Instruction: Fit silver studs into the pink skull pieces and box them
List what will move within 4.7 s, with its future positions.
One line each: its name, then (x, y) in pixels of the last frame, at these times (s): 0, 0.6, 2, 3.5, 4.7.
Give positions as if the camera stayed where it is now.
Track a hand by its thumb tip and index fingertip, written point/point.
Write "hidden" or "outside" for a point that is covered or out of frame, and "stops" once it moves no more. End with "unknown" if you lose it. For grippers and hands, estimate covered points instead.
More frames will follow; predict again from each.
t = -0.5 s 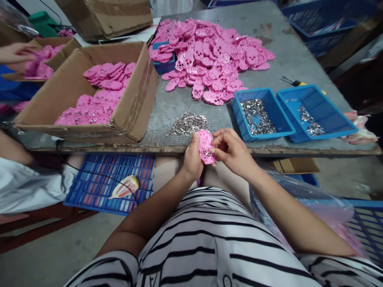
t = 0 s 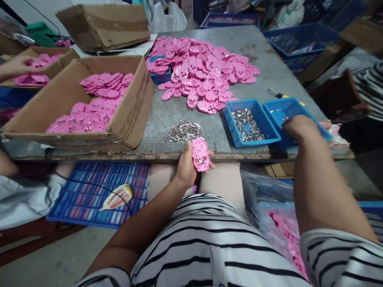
pink skull piece: (200, 155) (203, 154) (200, 152) (196, 147) (205, 157)
left hand: (190, 135)/(207, 144) (194, 135)/(209, 145) (206, 142)/(205, 146) (208, 152)/(201, 147) (209, 145)/(209, 148)

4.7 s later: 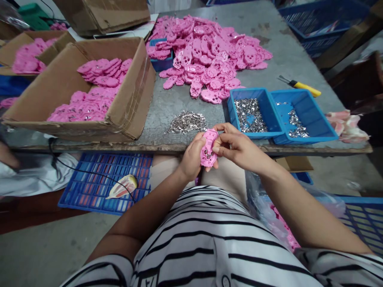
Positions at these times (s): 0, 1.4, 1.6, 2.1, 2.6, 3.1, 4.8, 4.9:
pink skull piece: (208, 148) (201, 139) (187, 119) (65, 45) hidden hidden hidden hidden
left hand: (213, 136)/(213, 140) (206, 147)/(205, 133) (191, 125)/(188, 112) (77, 51)/(68, 41) (108, 93)/(101, 85) (108, 97)/(103, 92) (100, 64)/(102, 68) (100, 64)/(101, 68)
right hand: (212, 147)/(217, 154) (215, 131)/(216, 137) (212, 131)/(213, 137) (208, 132)/(211, 138) stops

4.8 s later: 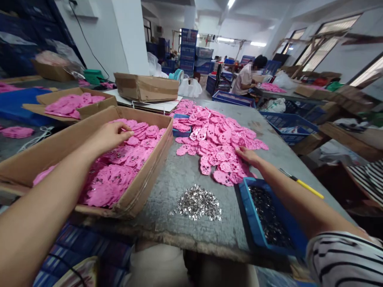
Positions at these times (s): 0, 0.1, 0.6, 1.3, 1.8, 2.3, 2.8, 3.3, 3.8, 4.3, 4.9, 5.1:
pink skull piece: hidden hidden hidden (206, 182) (199, 222) (200, 223) (201, 223) (201, 225) (205, 226) (207, 231) (215, 236) (218, 250)
left hand: (132, 133)/(130, 134) (131, 133)/(129, 134) (128, 133)/(127, 133) (208, 223)/(199, 192) (209, 220)/(200, 212) (209, 223)/(202, 217) (210, 224)/(203, 218) (211, 225)/(203, 219) (216, 230)/(207, 221) (226, 244)/(213, 234) (218, 240)/(219, 221) (236, 280)/(220, 225)

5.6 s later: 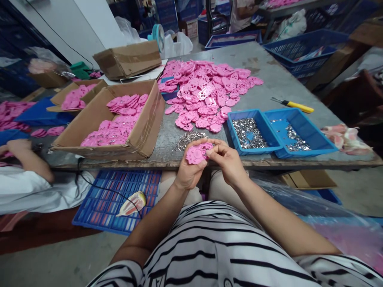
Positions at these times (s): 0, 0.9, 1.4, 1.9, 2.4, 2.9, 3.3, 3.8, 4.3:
pink skull piece: (199, 153) (199, 153) (202, 156) (204, 158) (202, 159) (200, 160) (201, 163) (195, 157) (201, 160)
left hand: (209, 162)/(199, 144) (206, 158)/(200, 141) (208, 161)/(202, 148) (207, 161)/(206, 148) (211, 161)/(208, 149) (213, 159)/(207, 153) (213, 165)/(208, 157) (204, 153)/(199, 150) (191, 146)/(203, 149)
right hand: (204, 151)/(209, 158) (232, 132)/(233, 134) (245, 140)/(243, 140) (249, 137)/(246, 137) (236, 133)/(239, 133) (209, 160)/(213, 161) (206, 167)/(210, 166) (206, 156)/(211, 161) (207, 159)/(209, 164)

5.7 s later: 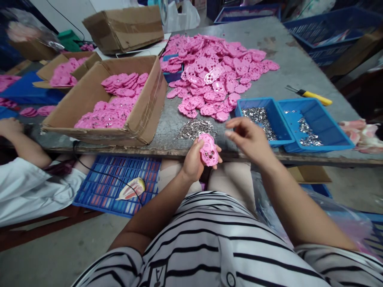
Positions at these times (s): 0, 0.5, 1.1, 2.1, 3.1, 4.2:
pink skull piece: (208, 150) (209, 150) (207, 151) (208, 150) (205, 150) (202, 144)
left hand: (208, 138)/(211, 141) (218, 157)/(211, 143) (215, 158)/(210, 143) (215, 159)/(211, 143) (219, 150)/(211, 145) (190, 138)/(201, 126)
right hand: (224, 131)/(225, 129) (252, 130)/(251, 130) (250, 128)/(250, 129) (254, 123)/(254, 122) (217, 152)/(207, 150) (209, 144)/(214, 151)

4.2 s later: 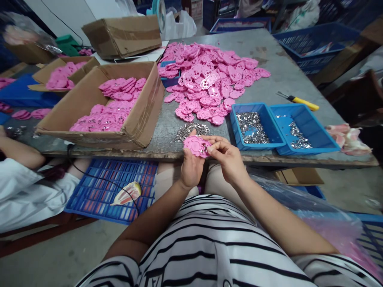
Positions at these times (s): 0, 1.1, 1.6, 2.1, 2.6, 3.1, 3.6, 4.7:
left hand: (186, 141)/(197, 129) (199, 142)/(200, 130) (209, 155)/(202, 139) (210, 152)/(203, 140) (209, 152)/(202, 139) (210, 153)/(203, 141) (216, 150)/(206, 140) (213, 149)/(202, 144)
right hand: (205, 147)/(210, 154) (223, 131)/(225, 135) (284, 130)/(284, 130) (279, 130)/(269, 129) (279, 128)/(272, 125) (284, 120)/(278, 124) (262, 120)/(260, 121) (209, 149)/(205, 152)

